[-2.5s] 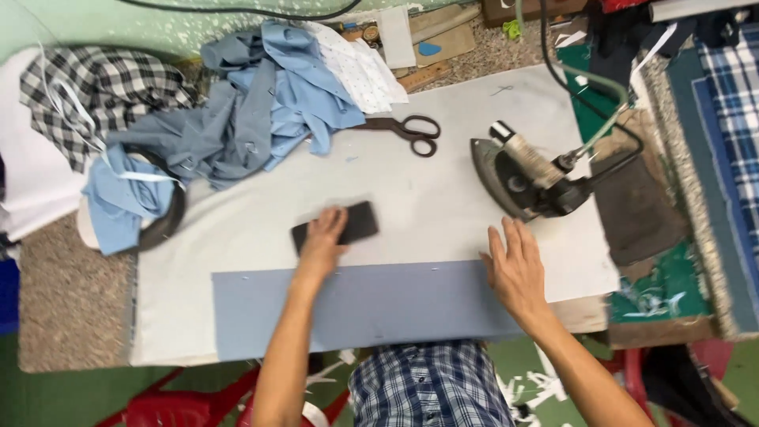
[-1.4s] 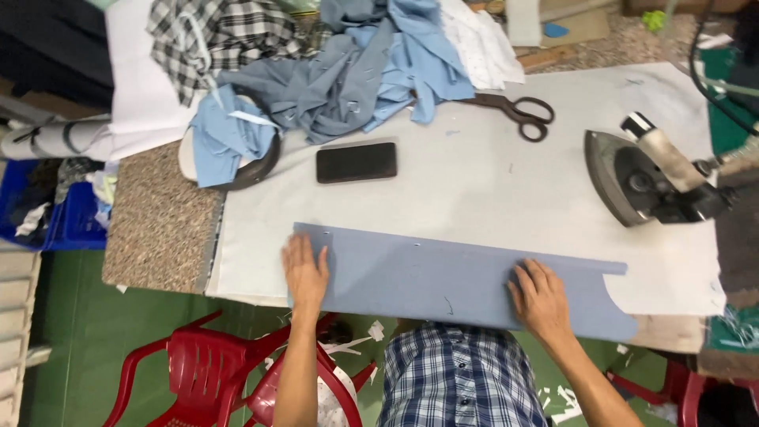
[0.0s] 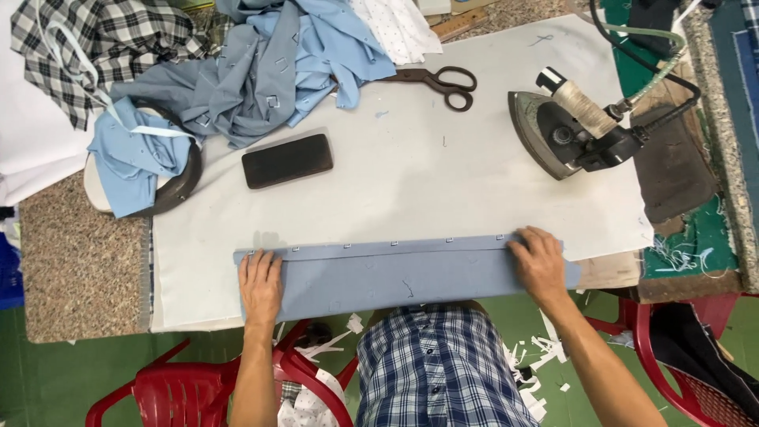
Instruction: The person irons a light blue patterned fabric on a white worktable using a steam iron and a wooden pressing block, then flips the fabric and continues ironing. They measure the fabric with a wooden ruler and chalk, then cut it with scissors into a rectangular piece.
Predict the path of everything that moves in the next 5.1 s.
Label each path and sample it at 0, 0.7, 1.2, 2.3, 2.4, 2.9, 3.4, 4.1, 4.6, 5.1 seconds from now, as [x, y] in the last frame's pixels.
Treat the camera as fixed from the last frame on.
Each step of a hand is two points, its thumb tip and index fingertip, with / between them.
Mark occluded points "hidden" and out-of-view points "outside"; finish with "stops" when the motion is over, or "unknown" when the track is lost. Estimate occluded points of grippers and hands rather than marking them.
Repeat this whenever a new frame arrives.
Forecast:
steam iron: [569, 133] [560, 127] [575, 154] [599, 192] [598, 191] [614, 222] [603, 228] [598, 226] [594, 227] [568, 224]
left hand: [274, 264]/[280, 259] [368, 236]/[377, 230] [526, 251]/[511, 229] [573, 258]/[539, 228] [573, 258]/[540, 228] [570, 257]/[536, 227] [559, 256]/[528, 227] [515, 253]/[481, 227] [546, 265]/[512, 233] [517, 259]/[483, 235]
right hand: [518, 242]/[510, 243] [557, 109]/[576, 83] [568, 142]/[576, 119] [597, 188]/[601, 163] [598, 189]/[600, 164] [627, 236]/[619, 204] [612, 241]/[603, 215] [608, 241]/[598, 214] [606, 243]/[592, 215] [574, 237]/[560, 213]

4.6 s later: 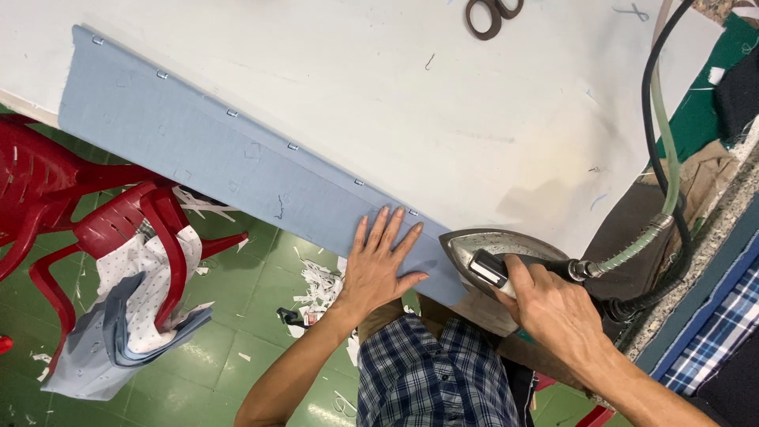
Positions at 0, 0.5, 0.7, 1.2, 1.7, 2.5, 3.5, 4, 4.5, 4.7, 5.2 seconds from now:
steam iron: [506, 268] [483, 250] [475, 242] [491, 255] [464, 234] [461, 241] [414, 213] [428, 216] [410, 207] [388, 192] [350, 187]
left hand: [430, 276]/[421, 223] [407, 252]/[392, 205] [280, 194]/[244, 166] [397, 233]/[387, 185] [391, 229]/[385, 182] [379, 244]/[364, 197] [250, 163]/[216, 129] [325, 195]/[313, 146] [323, 189]/[311, 143] [324, 190]/[311, 144] [146, 106]/[111, 75]
right hand: [501, 293]/[512, 257] [475, 269]/[483, 235] [466, 263]/[471, 228] [483, 277]/[491, 242] [452, 256]/[463, 222] [433, 259]/[455, 222] [398, 236]/[413, 201] [518, 288]/[456, 235] [383, 221]/[412, 191] [357, 206]/[386, 180] [339, 211]/[344, 169]

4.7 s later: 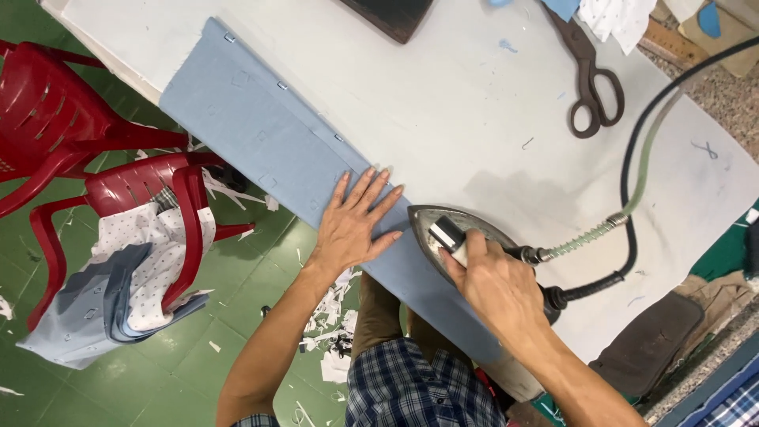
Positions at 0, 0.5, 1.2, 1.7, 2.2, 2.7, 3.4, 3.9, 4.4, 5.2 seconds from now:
steam iron: [474, 255] [461, 252] [462, 252] [462, 245] [426, 214] [420, 208] [416, 202] [399, 186] [396, 182] [379, 160]
left hand: [405, 232]/[405, 189] [270, 118]/[245, 80] [357, 214]/[348, 169] [368, 219]/[368, 171] [345, 188]/[340, 144] [335, 192]/[331, 145] [335, 186]/[333, 138] [309, 165]/[306, 117] [308, 159]/[305, 114] [360, 30]/outside
right hand: [443, 261]/[471, 242] [439, 268]/[463, 236] [451, 282]/[466, 241] [439, 257]/[462, 221] [402, 219]/[423, 193] [390, 218]/[417, 182] [387, 210]/[416, 184] [370, 188]/[400, 167] [370, 187]/[400, 171] [330, 158]/[364, 142]

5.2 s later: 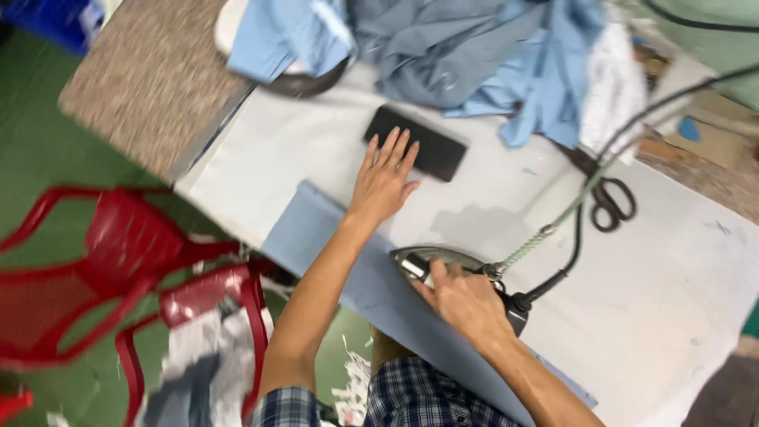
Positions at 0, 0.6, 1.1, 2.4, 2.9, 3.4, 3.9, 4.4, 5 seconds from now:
dark rectangular pressing block: [416, 142] [375, 193] [456, 297] [607, 413] [567, 395] stops
steam iron: [454, 285] [457, 281] [589, 382] [640, 367] [565, 323] [483, 311] [482, 308] [467, 302] [471, 298]
left hand: [418, 182]/[419, 144] [384, 219]/[400, 185] [458, 323]/[487, 296] outside/[638, 420] [376, 309]/[376, 273] [386, 282]/[374, 252] [394, 283]/[384, 247] [374, 270]/[366, 234] [370, 266]/[362, 232]
right hand: [416, 289]/[437, 269] [417, 286]/[440, 275] [557, 384]/[575, 364] [629, 351]/[642, 328] [554, 309]/[572, 308] [456, 313]/[474, 292] [457, 312]/[475, 291] [451, 306]/[464, 281] [457, 306]/[463, 272]

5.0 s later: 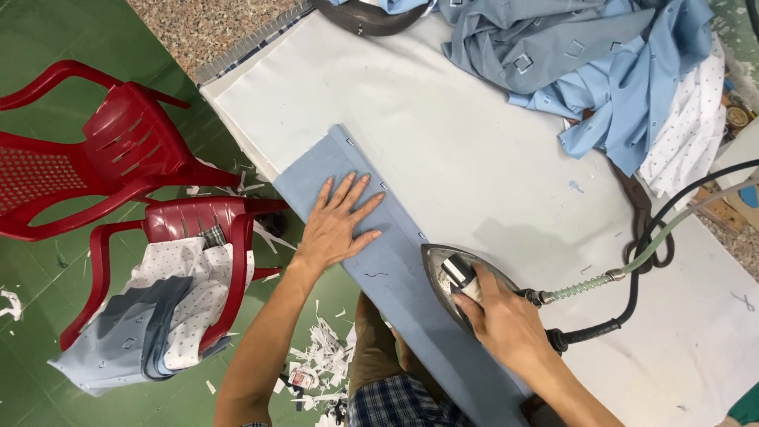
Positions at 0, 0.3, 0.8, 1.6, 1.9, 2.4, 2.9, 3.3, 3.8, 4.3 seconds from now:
steam iron: [478, 295] [462, 279] [442, 251] [440, 250] [440, 249] [418, 223] [404, 209] stops
left hand: [381, 232]/[383, 193] [381, 230]/[382, 193] [374, 218]/[375, 181] [359, 208]/[361, 170] [359, 205]/[362, 168] [358, 203]/[360, 167] [357, 202]/[353, 158] [350, 196]/[340, 147] [308, 166]/[284, 126] [345, 192]/[340, 150]
right hand: [461, 299]/[476, 267] [438, 272]/[466, 264] [416, 241]/[443, 235] [415, 238]/[438, 218] [412, 240]/[439, 222] [390, 213]/[421, 207] [380, 194]/[412, 191] [377, 191]/[409, 189] stops

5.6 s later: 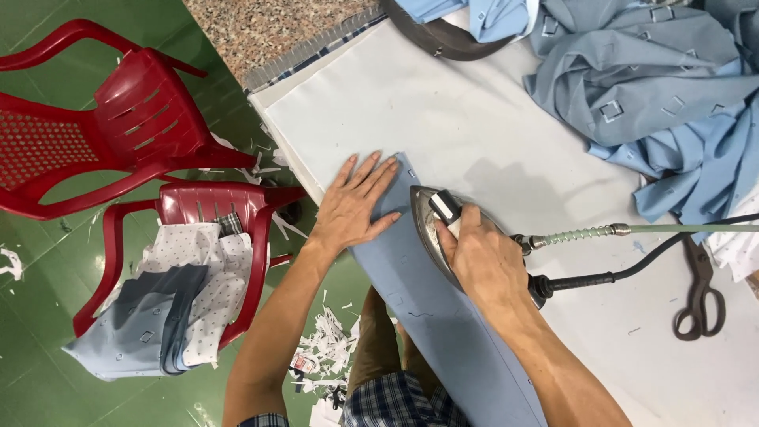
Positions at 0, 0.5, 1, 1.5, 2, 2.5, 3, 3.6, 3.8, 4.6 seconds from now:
dark rectangular pressing block: hidden hidden hidden hidden [504, 355] [474, 296] [457, 269] [451, 259] [451, 259] [419, 204]
steam iron: [461, 243] [444, 213] [438, 205] [437, 213] [436, 212] [414, 180] [403, 159] [395, 142] [394, 138] [472, 146]
left hand: [404, 215]/[400, 165] [399, 211]/[391, 158] [430, 293]/[427, 276] outside [490, 364]/[517, 333] [461, 312]/[494, 299] [445, 285]/[475, 273] [437, 275]/[472, 262] [439, 275]/[474, 262] [399, 222]/[446, 204]
right hand: [437, 228]/[467, 224] [422, 193]/[452, 193] [414, 182]/[445, 182] [415, 185]/[440, 179] [410, 182]/[440, 180] [387, 149]/[418, 148] [376, 129]/[407, 126] [366, 112]/[399, 109] [364, 108]/[396, 104] [442, 119]/[481, 118]

